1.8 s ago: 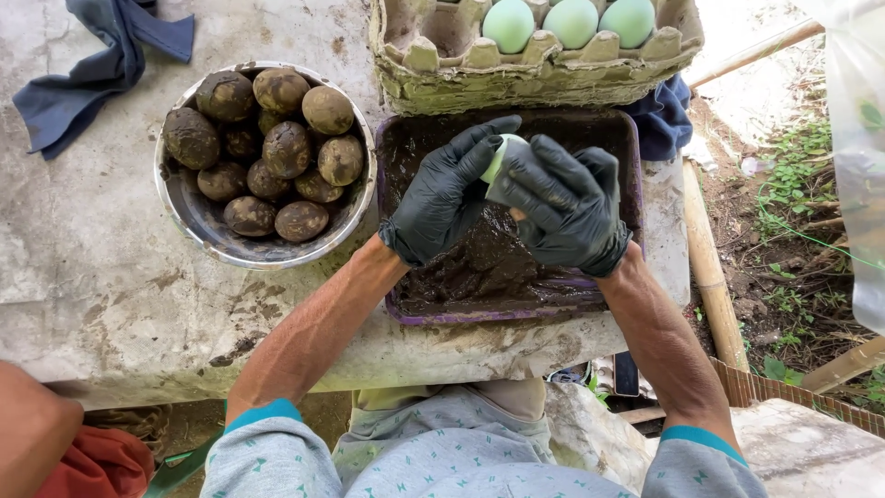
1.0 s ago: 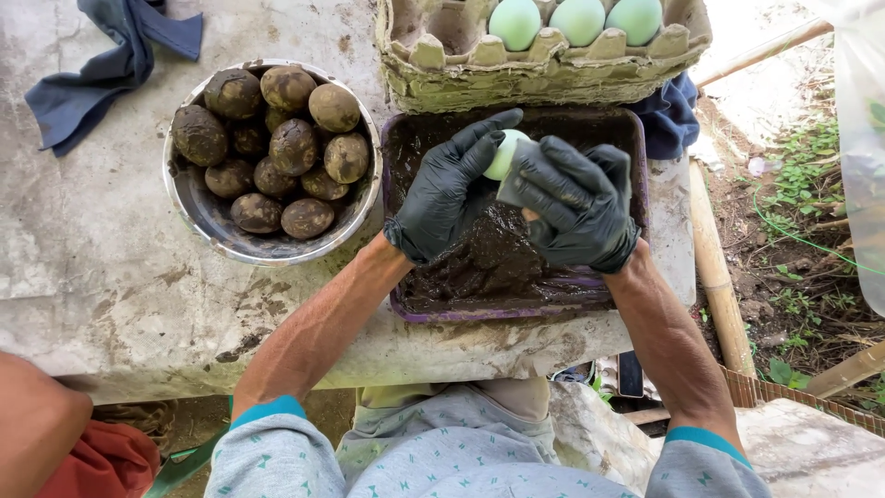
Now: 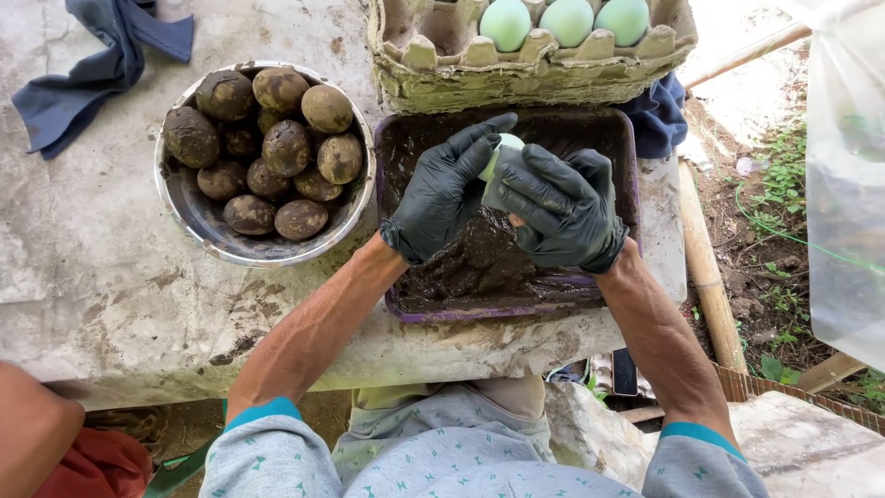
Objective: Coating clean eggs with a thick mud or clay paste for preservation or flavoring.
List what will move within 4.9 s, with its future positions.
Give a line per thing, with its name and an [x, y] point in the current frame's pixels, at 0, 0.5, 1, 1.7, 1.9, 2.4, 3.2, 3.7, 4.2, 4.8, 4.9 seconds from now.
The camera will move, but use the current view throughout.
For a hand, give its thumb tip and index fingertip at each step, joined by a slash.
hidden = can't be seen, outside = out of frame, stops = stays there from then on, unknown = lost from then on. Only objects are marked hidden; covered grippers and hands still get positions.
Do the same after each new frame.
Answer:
gray sandpaper piece: [506, 180] [513, 181] [501, 192] [498, 195] [510, 181] [528, 158] [515, 173] [536, 151] [526, 165] [508, 178] [519, 166]
right hand: [521, 233]/[499, 185] [527, 227]/[504, 190] [527, 224]/[505, 188] [526, 225]/[508, 188] [527, 218]/[508, 180] [530, 212]/[513, 177] [529, 214]/[515, 171] [529, 211]/[516, 171] [528, 216]/[514, 175] [527, 238]/[507, 190] [528, 223]/[511, 178]

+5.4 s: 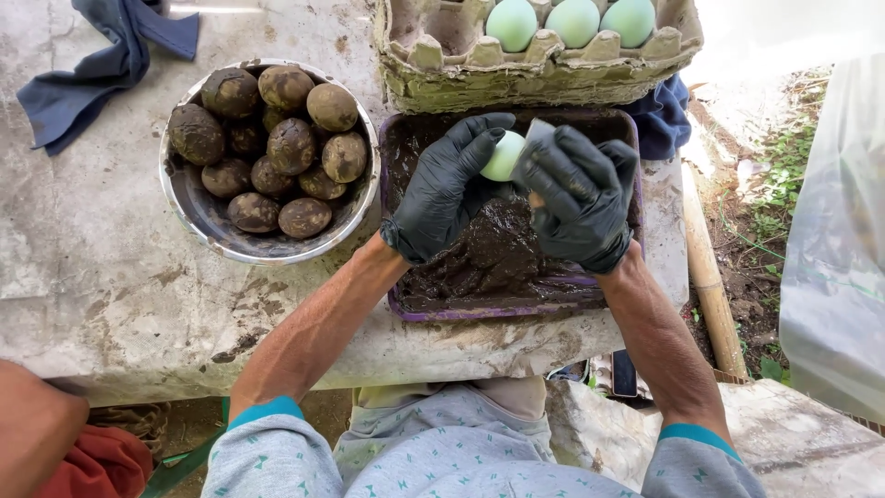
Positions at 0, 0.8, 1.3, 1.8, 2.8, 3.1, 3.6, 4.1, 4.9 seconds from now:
gray sandpaper piece: [535, 154] [517, 173] [531, 153] [508, 172] [518, 165] [534, 154] [514, 169] [536, 149] [541, 145]
left hand: [495, 135]/[511, 122] [496, 132]/[517, 124] [498, 130]/[512, 113] [494, 132]/[511, 116] [492, 125]/[512, 103] [498, 131]/[512, 108] [497, 136]/[519, 114] [508, 135]/[528, 120] [501, 136]/[518, 125]
right hand: [529, 214]/[513, 172] [531, 207]/[513, 164] [533, 208]/[514, 171] [530, 209]/[513, 170] [525, 203]/[506, 174] [534, 204]/[517, 169] [522, 215]/[501, 178] [536, 200]/[521, 157] [537, 196]/[521, 153]

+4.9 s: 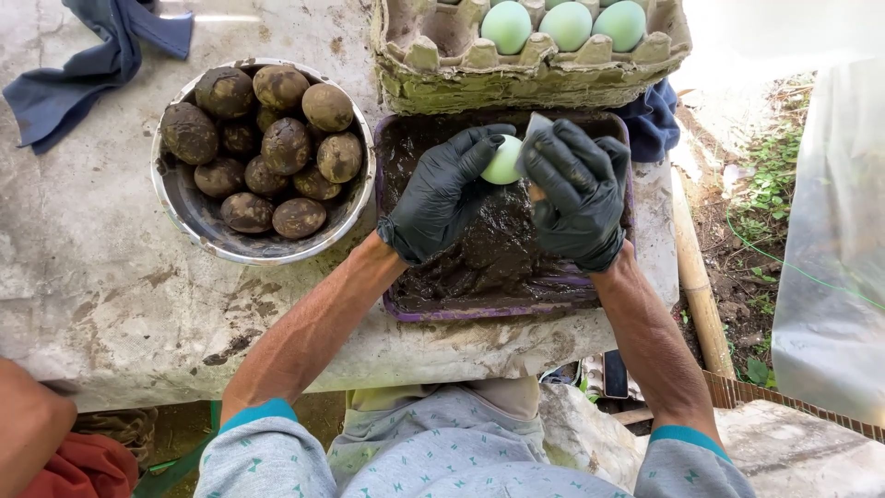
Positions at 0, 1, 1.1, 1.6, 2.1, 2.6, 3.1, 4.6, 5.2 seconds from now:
gray sandpaper piece: [535, 147] [529, 152] [528, 152] [513, 168] [533, 148] [516, 164] [523, 157] [527, 150] [514, 168]
right hand: [532, 197]/[516, 155] [533, 205]/[514, 160] [531, 204]/[512, 162] [522, 211]/[504, 174] [534, 202]/[517, 156] [525, 209]/[504, 174] [529, 208]/[509, 168] [528, 202]/[509, 163] [526, 212]/[503, 175]

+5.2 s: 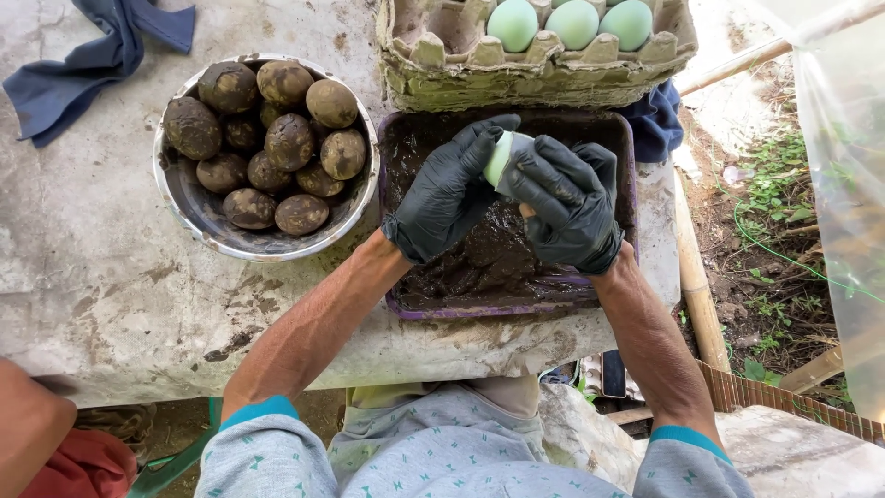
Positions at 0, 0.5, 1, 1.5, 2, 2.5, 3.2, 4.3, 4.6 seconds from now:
pale green egg: [503, 158] [508, 162] [507, 177] [508, 161] [500, 147] [502, 146] [499, 155] [502, 163] [506, 162]
gray sandpaper piece: [519, 167] [538, 146] [525, 162] [533, 154] [531, 150] [505, 174] [518, 159] [526, 156] [536, 147]
left hand: [497, 128]/[521, 119] [499, 137]/[522, 128] [512, 146]/[532, 146] [512, 141]/[534, 133] [486, 127]/[509, 116] [501, 142]/[519, 130] [492, 131]/[513, 141] [501, 138]/[520, 126] [498, 139]/[522, 130]
right hand: [530, 212]/[507, 174] [540, 206]/[520, 156] [533, 201]/[514, 162] [533, 195]/[521, 158] [536, 209]/[516, 165] [516, 212]/[498, 180] [524, 210]/[505, 179] [534, 206]/[514, 165] [538, 195]/[519, 155]

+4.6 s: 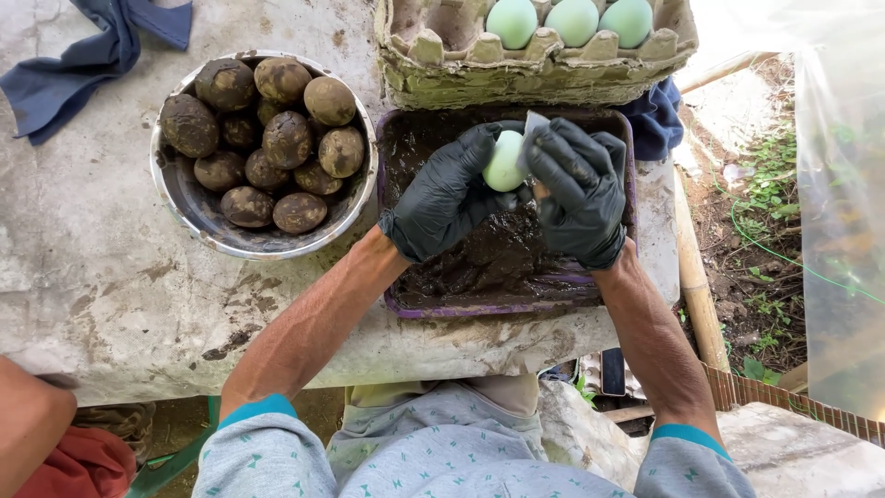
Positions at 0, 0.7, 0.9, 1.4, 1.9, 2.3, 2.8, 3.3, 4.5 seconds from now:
gray sandpaper piece: [535, 145] [533, 151] [529, 150] [536, 145] [509, 170] [502, 174] [535, 144] [523, 155] [516, 159]
left hand: [497, 137]/[521, 129] [510, 139]/[531, 132] [503, 135]/[526, 124] [496, 131]/[517, 116] [494, 131]/[517, 123] [486, 125]/[505, 109] [490, 128]/[514, 120] [500, 130]/[518, 118] [510, 142]/[527, 124]
right hand: [537, 194]/[518, 153] [538, 196]/[519, 152] [533, 196]/[516, 161] [534, 196]/[517, 156] [522, 215]/[500, 182] [530, 204]/[513, 167] [529, 203]/[512, 167] [533, 206]/[516, 163] [524, 208]/[504, 170]

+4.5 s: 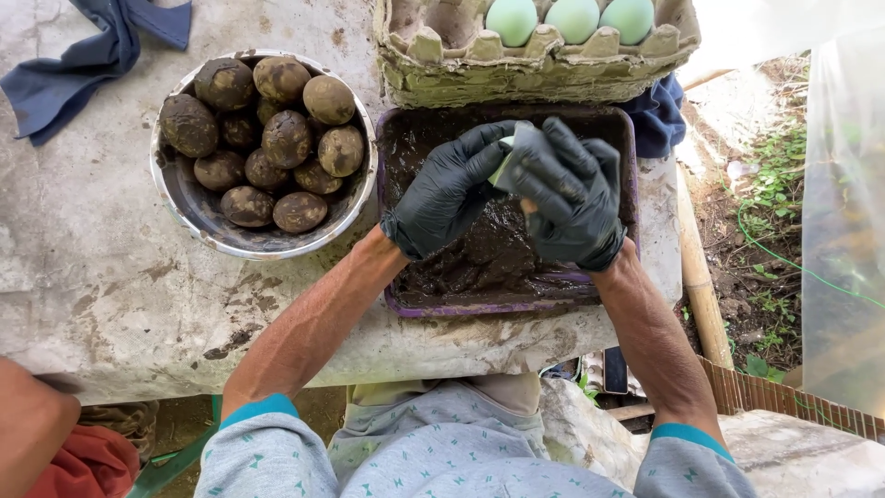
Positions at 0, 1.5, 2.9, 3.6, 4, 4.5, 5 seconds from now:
gray sandpaper piece: [517, 158] [529, 149] [518, 160] [511, 168] [519, 158] [533, 150] [498, 182]

